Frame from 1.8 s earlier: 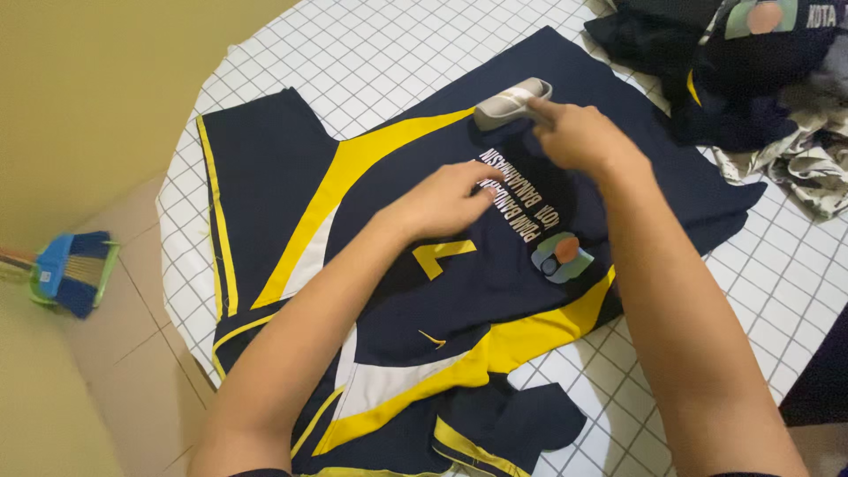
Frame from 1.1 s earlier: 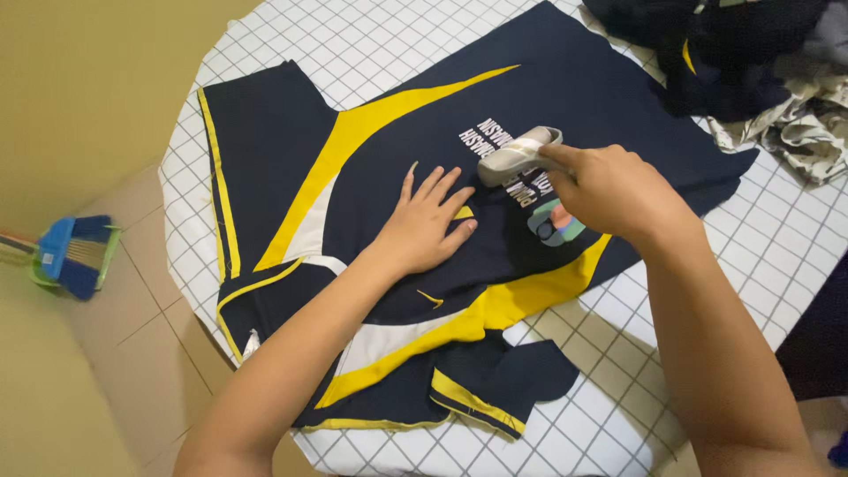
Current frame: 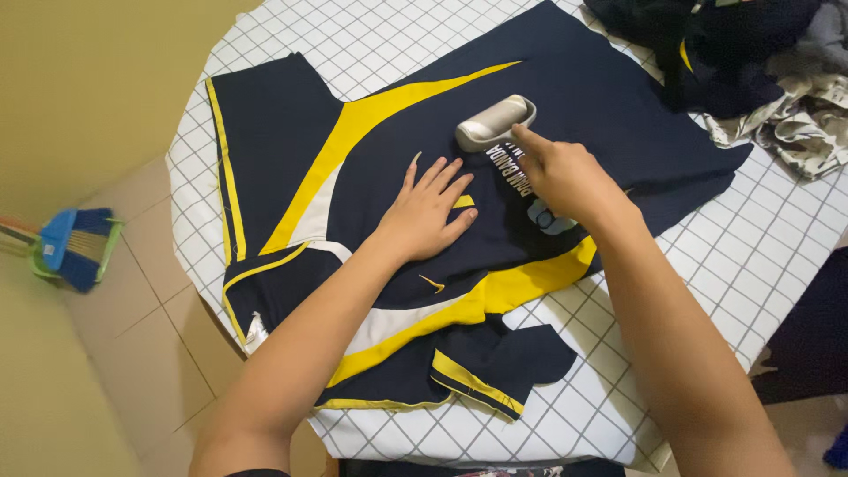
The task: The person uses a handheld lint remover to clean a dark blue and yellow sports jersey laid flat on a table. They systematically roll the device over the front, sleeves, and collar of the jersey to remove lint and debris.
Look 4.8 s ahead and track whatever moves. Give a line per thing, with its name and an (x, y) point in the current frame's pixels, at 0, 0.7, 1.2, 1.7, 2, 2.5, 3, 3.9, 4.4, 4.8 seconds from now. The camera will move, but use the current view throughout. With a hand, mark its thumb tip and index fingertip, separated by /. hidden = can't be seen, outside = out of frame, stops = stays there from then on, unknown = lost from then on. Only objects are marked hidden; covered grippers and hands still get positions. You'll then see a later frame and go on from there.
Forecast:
grey handheld lint roller: (497, 126) (489, 114) (473, 102) (480, 107) (476, 107) (494, 120) (502, 127) (518, 148) (505, 133) (500, 126)
left hand: (473, 215)/(468, 177) (471, 198)/(464, 177) (451, 196)/(436, 162) stops
right hand: (518, 152)/(510, 120) (522, 136)/(507, 109) (506, 122)/(487, 94) (509, 129)/(497, 101) (501, 139)/(492, 104) (524, 142)/(507, 115) (537, 155)/(523, 127) (549, 161)/(541, 140) (534, 159)/(521, 129) (533, 151)/(516, 123)

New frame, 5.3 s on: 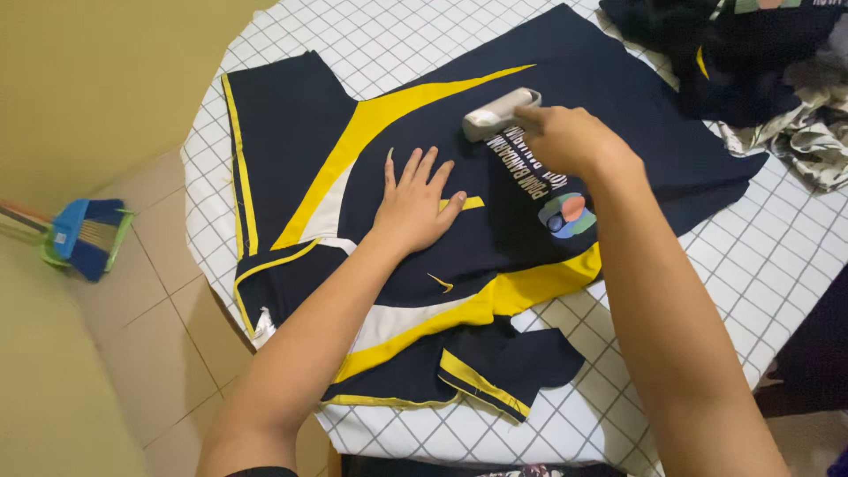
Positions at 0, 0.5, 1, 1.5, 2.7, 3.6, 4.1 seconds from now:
grey handheld lint roller: (504, 117) (488, 102) (497, 114) (488, 181) (464, 151) (454, 135) (458, 140)
left hand: (461, 198)/(448, 163) (460, 199)/(447, 164) (460, 196)/(444, 159) (425, 183)/(407, 151) (448, 211)/(402, 147) stops
right hand: (534, 136)/(519, 109) (511, 131)/(500, 94) (521, 140)/(509, 110) (517, 201)/(507, 177) (491, 171)/(477, 146) (477, 159)/(469, 139) (479, 164)/(467, 141)

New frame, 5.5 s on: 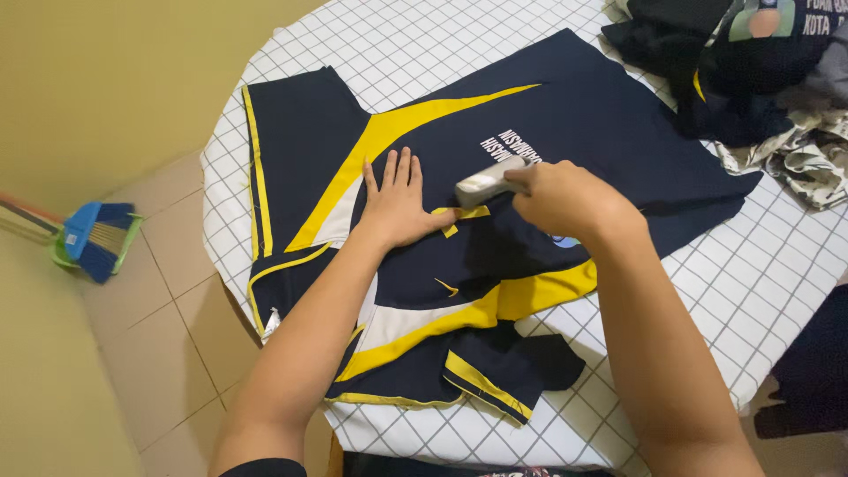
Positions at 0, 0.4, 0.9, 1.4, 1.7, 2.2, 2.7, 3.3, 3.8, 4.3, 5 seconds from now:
grey handheld lint roller: (494, 183) (480, 162) (462, 144) (459, 142) (457, 139) (469, 154) (477, 163) (487, 183) (441, 189) (434, 184) (423, 165)
left hand: (455, 221)/(410, 156) (459, 222)/(409, 158) (459, 224)/(409, 157) (459, 228)/(408, 159) (459, 229)/(408, 159) (459, 226)/(409, 159) (460, 226)/(410, 158) (399, 178)/(388, 153) (378, 170)/(376, 149) (373, 170)/(374, 149) (370, 169)/(372, 150)
right hand: (527, 203)/(509, 178) (504, 186)/(486, 156) (483, 176)/(475, 145) (478, 172)/(469, 142) (473, 170)/(466, 140) (493, 180)/(480, 155) (500, 191)/(485, 162) (510, 204)/(500, 185) (461, 214)/(450, 191) (455, 213)/(442, 186) (439, 206)/(432, 169)

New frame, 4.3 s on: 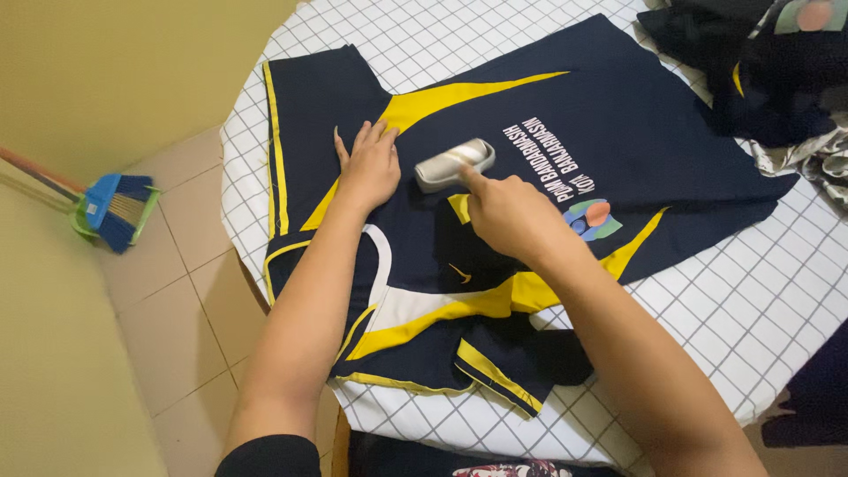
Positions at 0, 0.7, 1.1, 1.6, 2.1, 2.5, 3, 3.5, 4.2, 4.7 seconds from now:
grey handheld lint roller: (456, 167) (446, 148) (445, 145) (438, 136) (440, 130) (437, 127) (439, 132) (454, 156) (462, 176) (464, 178)
right hand: (476, 198)/(464, 170) (460, 190)/(455, 152) (460, 189)/(453, 150) (453, 163)/(442, 136) (453, 157)/(445, 135) (449, 162)/(444, 130) (452, 167)/(444, 134) (468, 183)/(463, 169) (480, 198)/(468, 177) (484, 205)/(474, 178)

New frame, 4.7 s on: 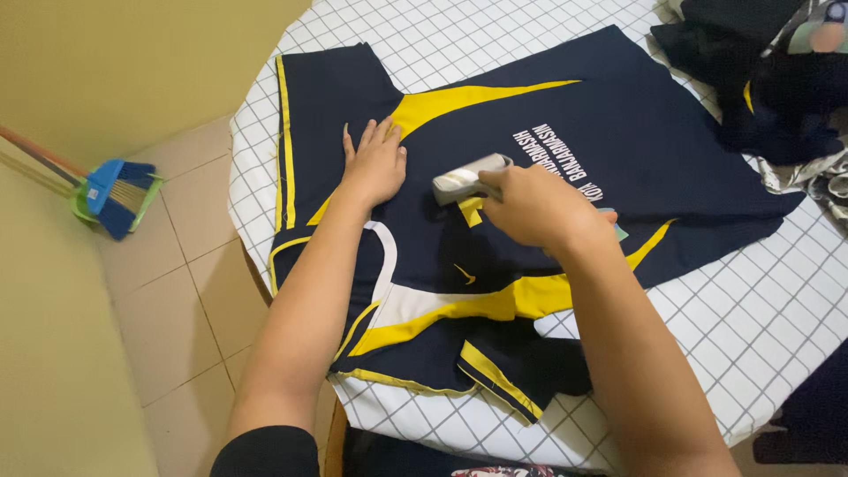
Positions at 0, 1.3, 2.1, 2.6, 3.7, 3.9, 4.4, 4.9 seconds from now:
grey handheld lint roller: (474, 180) (445, 120) (458, 142) (446, 200) (423, 164) (419, 151) (411, 135) (417, 148)
left hand: (400, 151)/(396, 129) (383, 142)/(388, 122) (380, 143)/(384, 120) (377, 143)/(381, 122) (377, 142)/(381, 123) (369, 131)/(374, 116) (370, 136)/(370, 121) (368, 137)/(370, 121)
right hand: (494, 207)/(484, 180) (457, 151)/(450, 122) (467, 166)/(460, 139) (469, 223)/(451, 195) (439, 193)/(429, 167) (432, 182)/(424, 154) (423, 171)/(416, 137) (433, 180)/(424, 149)

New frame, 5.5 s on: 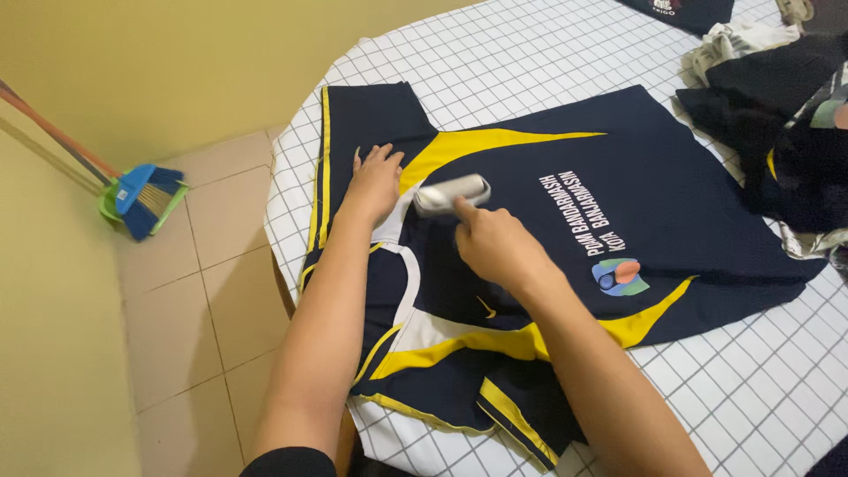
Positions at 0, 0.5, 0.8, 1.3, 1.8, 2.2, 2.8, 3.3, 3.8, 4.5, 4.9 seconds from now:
grey handheld lint roller: (453, 197) (465, 223) (467, 228) (459, 213) (456, 210) (450, 197) (443, 170) (444, 177) (444, 210) (423, 228) (419, 220)
right hand: (461, 227)/(454, 200) (479, 248)/(467, 227) (482, 253)/(471, 238) (469, 243)/(461, 217) (470, 239)/(460, 215) (465, 225)/(456, 201) (451, 204)/(447, 173) (451, 208)/(447, 178) (467, 238)/(455, 221) (434, 269)/(430, 231) (427, 259)/(425, 221)

